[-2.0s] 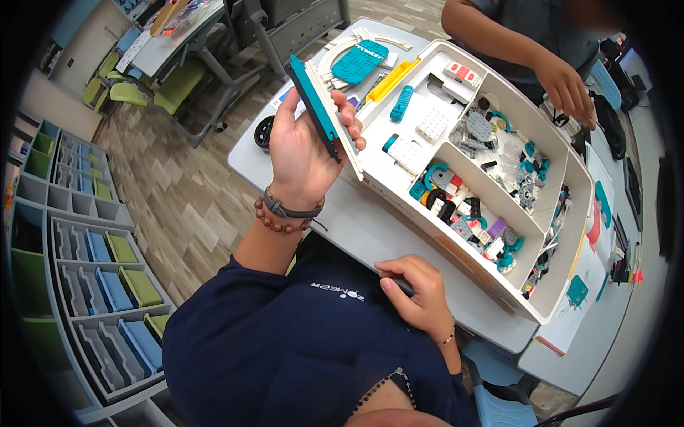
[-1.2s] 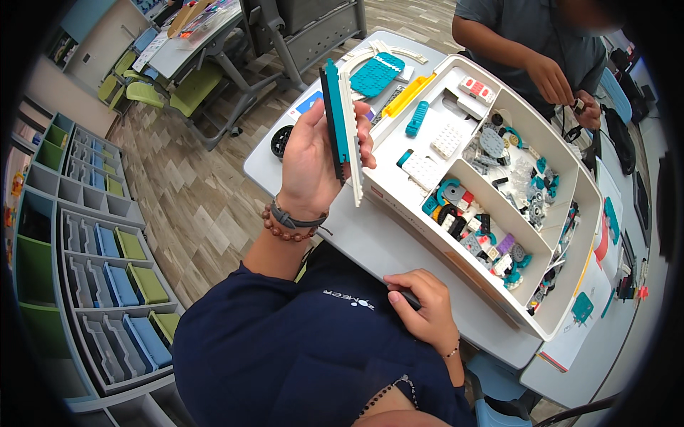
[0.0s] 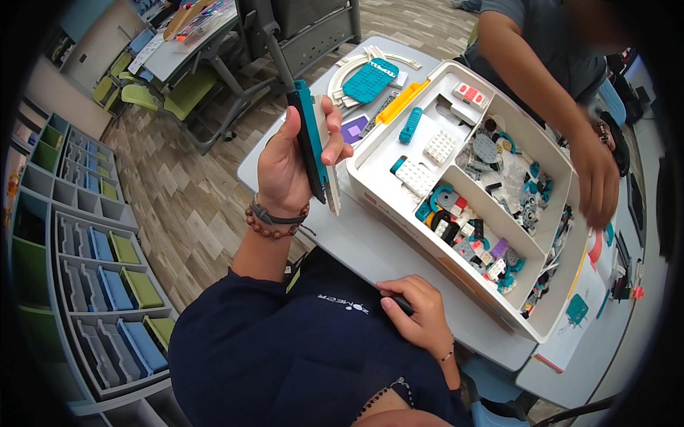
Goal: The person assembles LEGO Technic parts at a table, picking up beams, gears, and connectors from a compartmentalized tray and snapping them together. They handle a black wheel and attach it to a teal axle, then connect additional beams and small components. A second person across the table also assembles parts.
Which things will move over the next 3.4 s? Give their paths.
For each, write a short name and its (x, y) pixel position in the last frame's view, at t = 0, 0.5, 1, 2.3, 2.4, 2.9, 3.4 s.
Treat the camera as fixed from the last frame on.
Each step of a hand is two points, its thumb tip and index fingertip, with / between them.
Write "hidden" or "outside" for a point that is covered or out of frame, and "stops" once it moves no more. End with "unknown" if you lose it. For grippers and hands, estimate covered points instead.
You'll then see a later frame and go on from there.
bundle of long teal, white and black beams: (314, 143) (301, 111) (349, 91) (351, 125) (353, 124) (385, 123) (385, 123)
left hand: (282, 106)/(328, 103) (272, 73)/(317, 69) (355, 95)/(346, 87) (345, 99)/(348, 95) (346, 101)/(349, 96) (373, 202)/(385, 186) (413, 308)/(401, 318)
right hand: (385, 301)/(384, 287) (385, 302)/(383, 289) (384, 302)/(384, 288) (409, 328)/(402, 318) (413, 350)/(405, 340) (412, 339)/(411, 335) (416, 324)/(413, 327)

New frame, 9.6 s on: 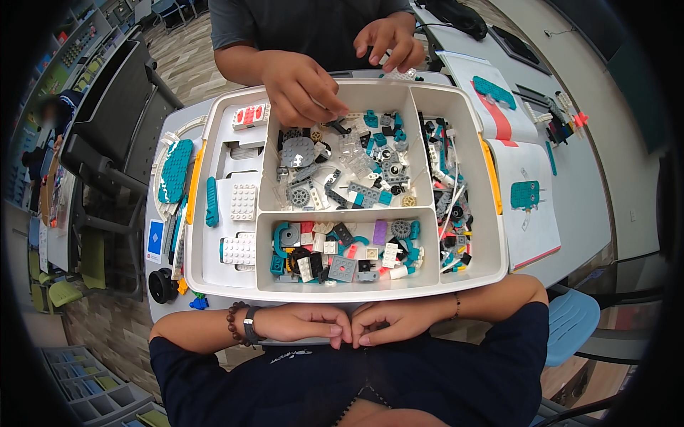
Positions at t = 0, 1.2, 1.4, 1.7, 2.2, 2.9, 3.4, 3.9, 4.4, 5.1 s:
small red and black connector: hidden (323, 134) (323, 134) (323, 134) (336, 133) (367, 111) (488, 185) (481, 202) stops
right hand: (363, 345)/(358, 348) (388, 383)/(374, 380) (409, 360)/(394, 353) (350, 156)/(344, 149) (343, 136)/(338, 132) (371, 125)/(374, 110) (493, 192)/(490, 175) (487, 210)/(480, 196) (486, 213)/(480, 198) (490, 207)/(480, 197)

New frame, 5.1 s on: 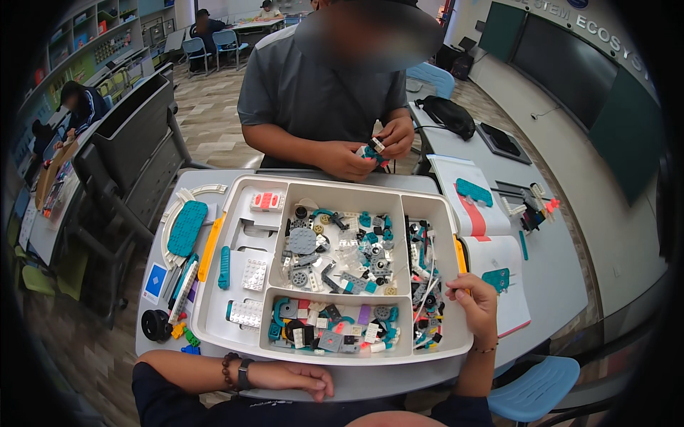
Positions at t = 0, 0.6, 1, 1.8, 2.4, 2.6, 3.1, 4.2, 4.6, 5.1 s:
small red and black connector: (450, 290) (450, 294) (449, 295) (449, 291) (450, 291) (466, 278) hidden hidden hidden hidden
right hand: (458, 294)/(450, 286) (459, 295)/(450, 291) (458, 296)/(450, 293) (458, 294)/(449, 289) (455, 297)/(450, 287) (471, 286)/(473, 268) (454, 288)/(453, 274) (469, 250)/(461, 236) (388, 175)/(381, 147) (396, 159)/(386, 142)

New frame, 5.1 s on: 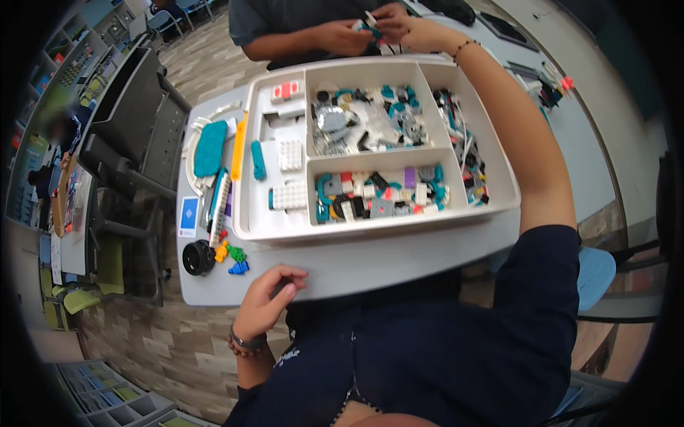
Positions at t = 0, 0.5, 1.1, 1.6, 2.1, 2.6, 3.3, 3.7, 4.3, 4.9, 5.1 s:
narrow teal curved brick: (258, 160) (258, 160) (258, 160) (248, 173) (245, 181) stops
left hand: (295, 286)/(303, 275) (308, 287)/(315, 273) (233, 188)/(228, 168) (245, 194)/(243, 180) (240, 212)/(234, 198) (241, 213)/(236, 199) (244, 214)/(238, 198) (245, 214)/(238, 196) (250, 216)/(239, 198) (248, 214)/(239, 198) (244, 214)/(237, 199)
right hand: (395, 37)/(381, 24) (455, 103)/(431, 61) (506, 179)/(496, 138) (490, 192)/(488, 168) (490, 188)/(484, 178) stops

